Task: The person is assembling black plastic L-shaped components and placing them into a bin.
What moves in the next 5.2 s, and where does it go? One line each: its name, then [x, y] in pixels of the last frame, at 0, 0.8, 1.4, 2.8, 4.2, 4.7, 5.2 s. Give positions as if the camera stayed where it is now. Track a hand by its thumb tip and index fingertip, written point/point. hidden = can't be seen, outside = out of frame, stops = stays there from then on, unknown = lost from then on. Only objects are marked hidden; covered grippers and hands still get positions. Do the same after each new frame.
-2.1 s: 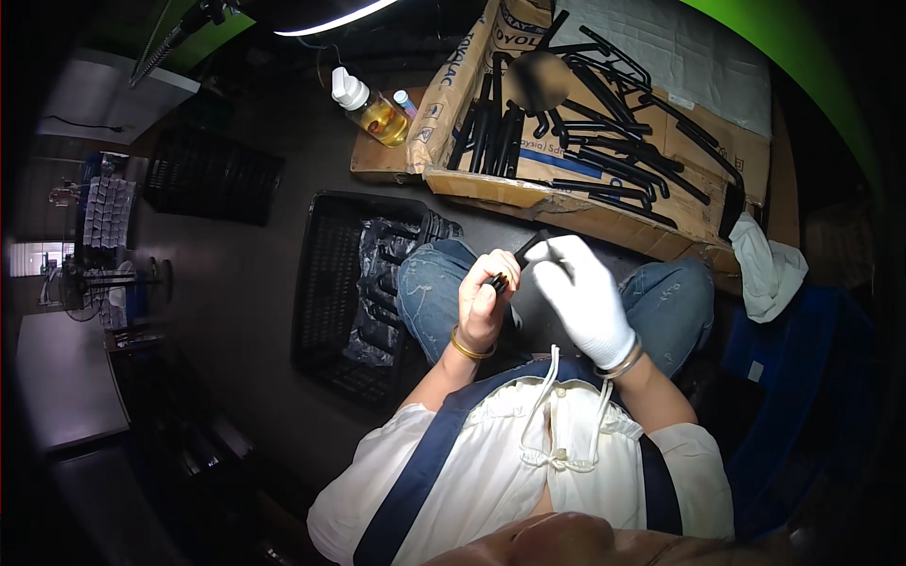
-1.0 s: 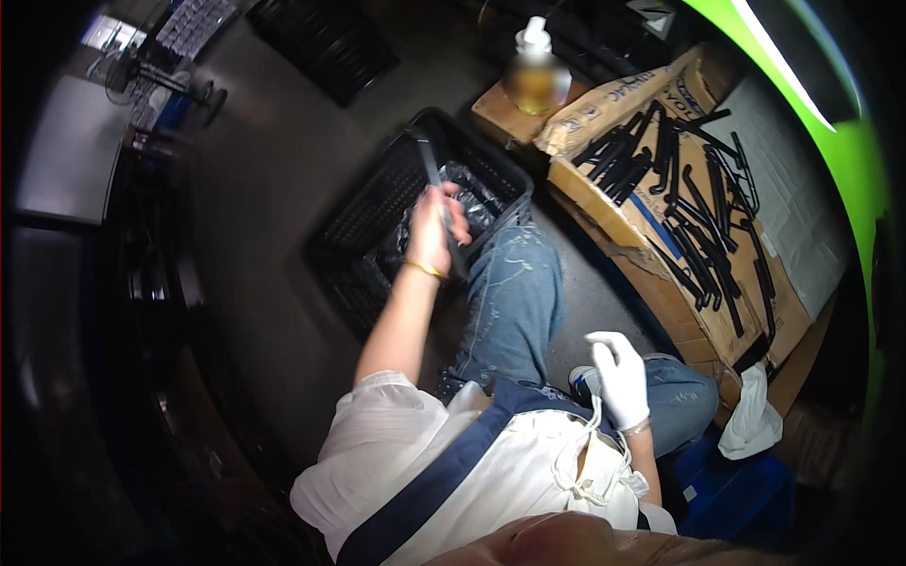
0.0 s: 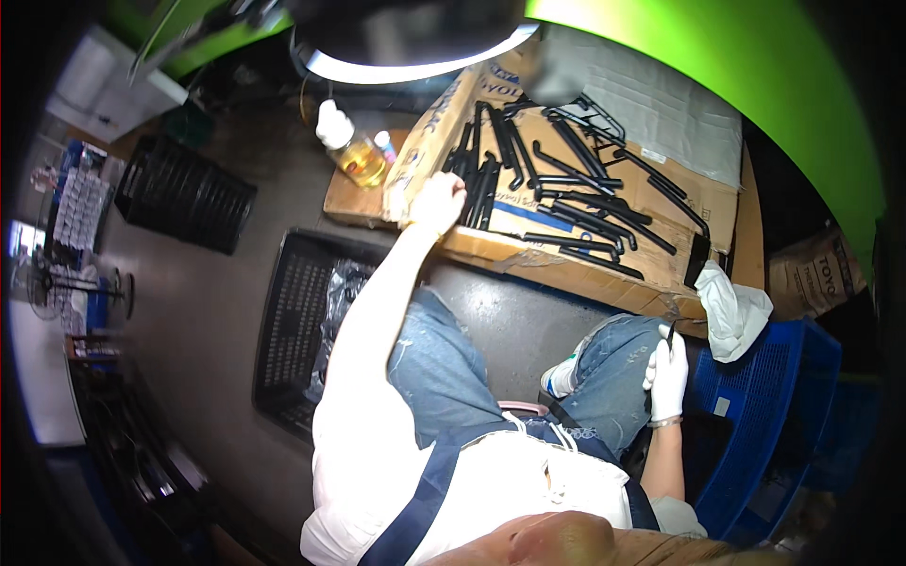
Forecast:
black plastic L-shaped component: [457, 160] [443, 140] [590, 273] [555, 296] [577, 311] [582, 314] [584, 319]
small thin trimming knife: [671, 334] [669, 340] hidden hidden [551, 379] stops
left hand: [453, 196]/[447, 183] [458, 167]/[445, 162] [572, 318]/[582, 300] [547, 360]/[540, 317] [526, 334]/[565, 340] [531, 334]/[568, 346] [531, 335]/[566, 352]
right hand: [662, 343]/[660, 330] [664, 343]/[653, 341] [578, 287]/[578, 291] [552, 375]/[554, 376] [557, 388]/[563, 385] stops

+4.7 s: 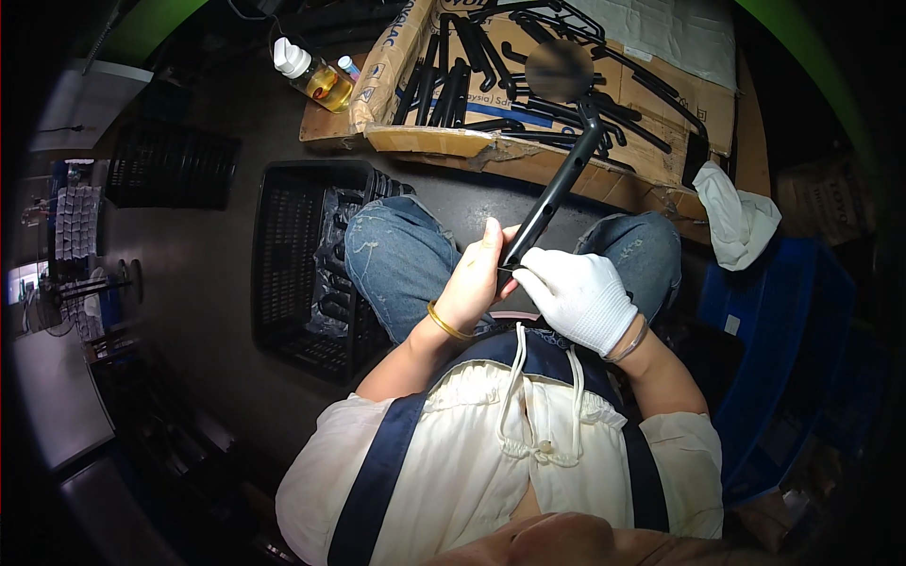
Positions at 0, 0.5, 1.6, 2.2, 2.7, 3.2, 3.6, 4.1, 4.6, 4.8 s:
black plastic L-shaped component: [552, 195] [557, 202] [513, 258] [518, 259] [508, 254] [489, 252] [503, 248] [494, 239] [492, 236] [490, 243]
small thin trimming knife: [517, 267] [520, 271] [545, 255] [542, 261] [570, 238] [547, 246] [528, 253] [503, 261] stops
left hand: [491, 216]/[541, 232] [494, 219]/[541, 240] [519, 251]/[528, 242] [525, 258]/[526, 254] [508, 248]/[519, 247] [514, 205]/[519, 199] [506, 240]/[524, 224] [496, 265]/[498, 255] [502, 267]/[498, 257] [500, 274]/[496, 263]
right hand: [524, 281]/[533, 271] [529, 283]/[533, 271] [556, 267]/[550, 259] [547, 271]/[550, 266] [556, 254]/[560, 236] [522, 219]/[521, 189] [520, 243]/[518, 220] [511, 274]/[516, 273] [511, 279]/[516, 278] [518, 267]/[522, 269]

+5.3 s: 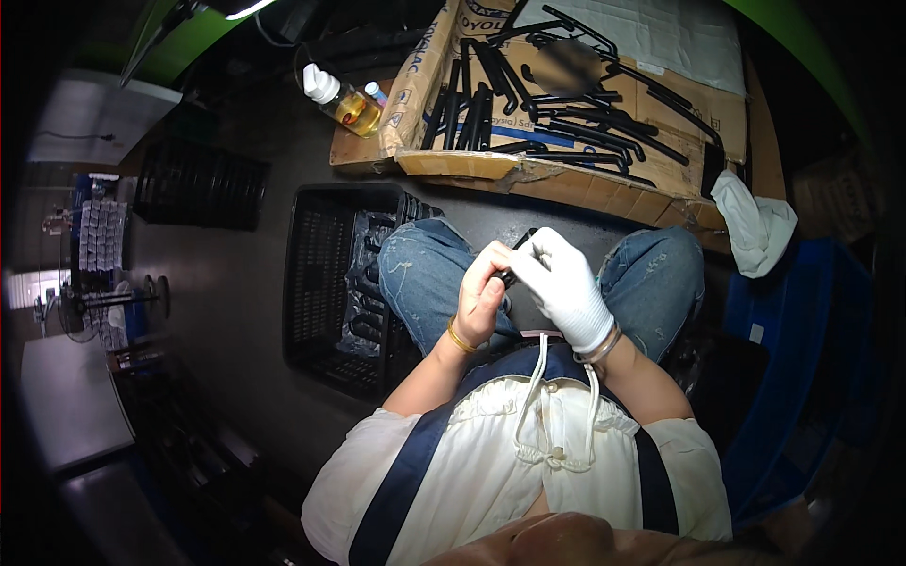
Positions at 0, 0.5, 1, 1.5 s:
black plastic L-shaped component: [512, 259] [470, 291] [344, 282] [380, 333]
left hand: [497, 280]/[516, 272] [404, 217]/[430, 228] [339, 276]/[347, 274] [392, 332]/[382, 333]
right hand: [516, 262]/[520, 261] [503, 346]/[526, 338] [519, 295]/[522, 295] [609, 266]/[613, 265]

